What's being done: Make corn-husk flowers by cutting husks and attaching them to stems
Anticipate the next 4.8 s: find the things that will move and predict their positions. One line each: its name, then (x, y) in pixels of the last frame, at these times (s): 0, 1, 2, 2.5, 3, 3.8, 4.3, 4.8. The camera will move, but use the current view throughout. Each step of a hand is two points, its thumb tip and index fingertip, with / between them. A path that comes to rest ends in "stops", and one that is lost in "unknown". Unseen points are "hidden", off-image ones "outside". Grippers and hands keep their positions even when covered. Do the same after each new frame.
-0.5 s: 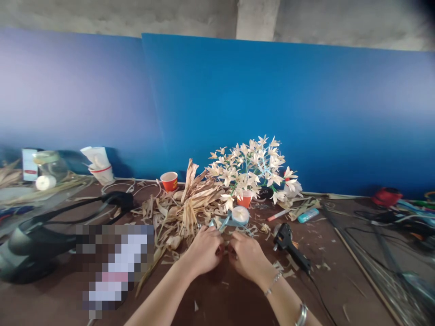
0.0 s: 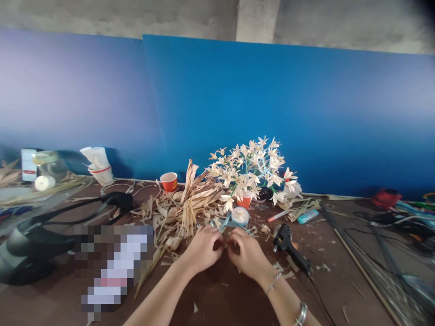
small corn husk petal: (225, 243) (235, 240) (229, 235) (243, 236) hidden hidden hidden hidden
left hand: (219, 246)/(223, 248) (213, 230)/(214, 236) (225, 237)/(225, 243) (219, 233)/(219, 238) (217, 238)/(224, 237) (209, 227)/(219, 227) (221, 236)/(226, 237) (222, 238)/(225, 239)
right hand: (232, 247)/(229, 246) (234, 237)/(232, 243) (234, 238)/(234, 243) (243, 239)/(240, 242) (243, 255)/(238, 257) (219, 262)/(215, 262) (228, 234)/(229, 244) (228, 233)/(229, 237)

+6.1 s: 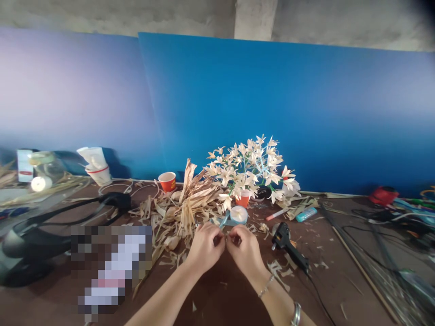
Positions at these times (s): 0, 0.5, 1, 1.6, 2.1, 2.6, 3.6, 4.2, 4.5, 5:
small corn husk petal: (226, 235) (237, 228) (240, 234) hidden hidden hidden hidden hidden hidden hidden
small corn husk petal: hidden hidden hidden hidden (219, 241) (223, 233) (226, 232) (227, 247) stops
left hand: (221, 237)/(221, 243) (217, 232)/(218, 238) (212, 229)/(212, 235) (202, 215)/(199, 226) (209, 222)/(213, 224) (217, 234)/(220, 235) (219, 232)/(220, 236) (214, 229)/(220, 227) (211, 231)/(216, 230) (220, 231)/(224, 227)
right hand: (231, 238)/(231, 242) (236, 232)/(234, 228) (237, 231)/(236, 237) (215, 251)/(214, 250) (222, 245)/(218, 247) (226, 234)/(224, 234) (232, 232)/(231, 236) (240, 236)/(231, 236) (243, 237)/(238, 240) (242, 234)/(238, 236)

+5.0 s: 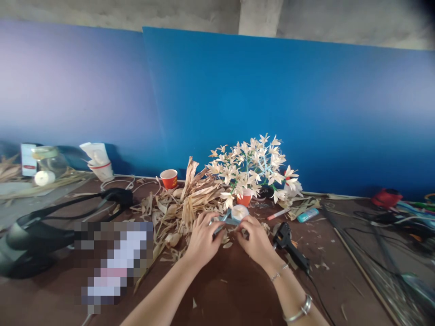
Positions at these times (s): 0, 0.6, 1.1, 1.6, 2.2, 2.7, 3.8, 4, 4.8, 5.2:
long pale corn husk: hidden hidden hidden hidden hidden hidden hidden hidden (221, 219) (212, 223)
left hand: (222, 230)/(226, 225) (222, 226)/(226, 229) (225, 231)/(229, 228) (225, 232)/(226, 236) (224, 230)/(227, 231) (216, 226)/(218, 229) (181, 209)/(180, 204) (165, 214)/(165, 214) (221, 244)/(214, 246) (208, 231)/(209, 236)
right hand: (243, 233)/(239, 235) (248, 224)/(244, 221) (235, 230)/(233, 234) (234, 233)/(234, 237) (233, 232)/(229, 230) (239, 229)/(236, 233) (236, 234)/(233, 234) (236, 232)/(234, 235) (219, 233)/(216, 239) (212, 235)/(210, 245)

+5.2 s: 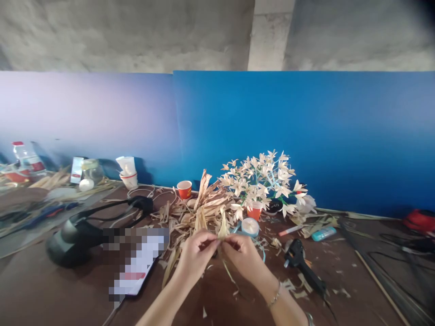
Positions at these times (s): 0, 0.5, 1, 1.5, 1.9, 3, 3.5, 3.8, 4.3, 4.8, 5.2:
long pale corn husk: (223, 232) (223, 234) (119, 181) hidden hidden hidden hidden hidden hidden hidden hidden
thin corn husk strip: hidden hidden (270, 226) (263, 236) (248, 249) (240, 247) (240, 240) (241, 241) (246, 245) (244, 244) (244, 243)
left hand: (219, 240)/(220, 245) (215, 240)/(217, 250) (131, 191)/(125, 187) (232, 229)/(235, 243) (241, 244)/(234, 257) (237, 251)/(242, 248) (235, 237)/(237, 242) (230, 232)/(231, 232) (240, 254)/(253, 249) (236, 247)/(243, 249) (235, 247)/(241, 249)
right hand: (223, 243)/(221, 253) (220, 244)/(219, 256) (262, 235)/(261, 241) (251, 237)/(246, 233) (248, 255)/(241, 252) (244, 248)/(246, 258) (247, 246)/(246, 255) (246, 248)/(245, 250) (243, 249)/(240, 255) (247, 246)/(246, 252) (250, 242)/(249, 248)

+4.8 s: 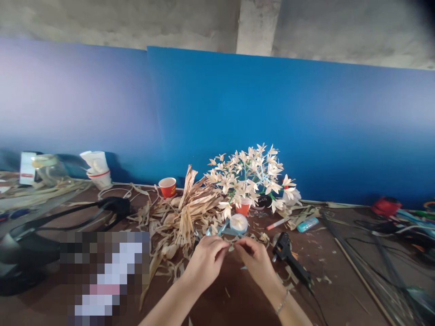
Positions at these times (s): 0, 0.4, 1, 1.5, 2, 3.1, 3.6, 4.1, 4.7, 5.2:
left hand: (224, 248)/(231, 249) (223, 247)/(229, 248) (225, 246)/(232, 250) (225, 246)/(231, 248) (226, 248)/(229, 252) (229, 241)/(230, 239) (233, 246)/(234, 246) (234, 248)/(229, 255) (235, 253)/(235, 259) (236, 253)/(240, 252)
right hand: (236, 246)/(235, 251) (239, 241)/(237, 248) (242, 240)/(240, 245) (241, 239)/(240, 246) (241, 239)/(240, 247) (236, 243)/(232, 243) (234, 245)/(235, 253) (244, 237)/(236, 240) (239, 239)/(246, 251) (237, 241)/(245, 253)

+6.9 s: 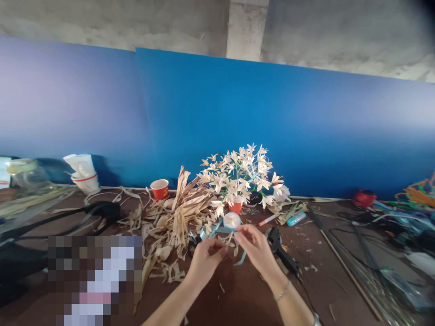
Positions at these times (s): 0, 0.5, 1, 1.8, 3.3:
black hot glue gun: (279, 249) (277, 245) (242, 250) stops
thin corn husk strip: (230, 239) (225, 236) (220, 233) (223, 236) (223, 236)
left hand: (227, 247)/(226, 252) (221, 243)/(223, 248) stops
right hand: (240, 233)/(239, 233) (283, 254)/(284, 247) (239, 253)/(241, 256) (237, 252)/(237, 255) (240, 252)/(238, 252)

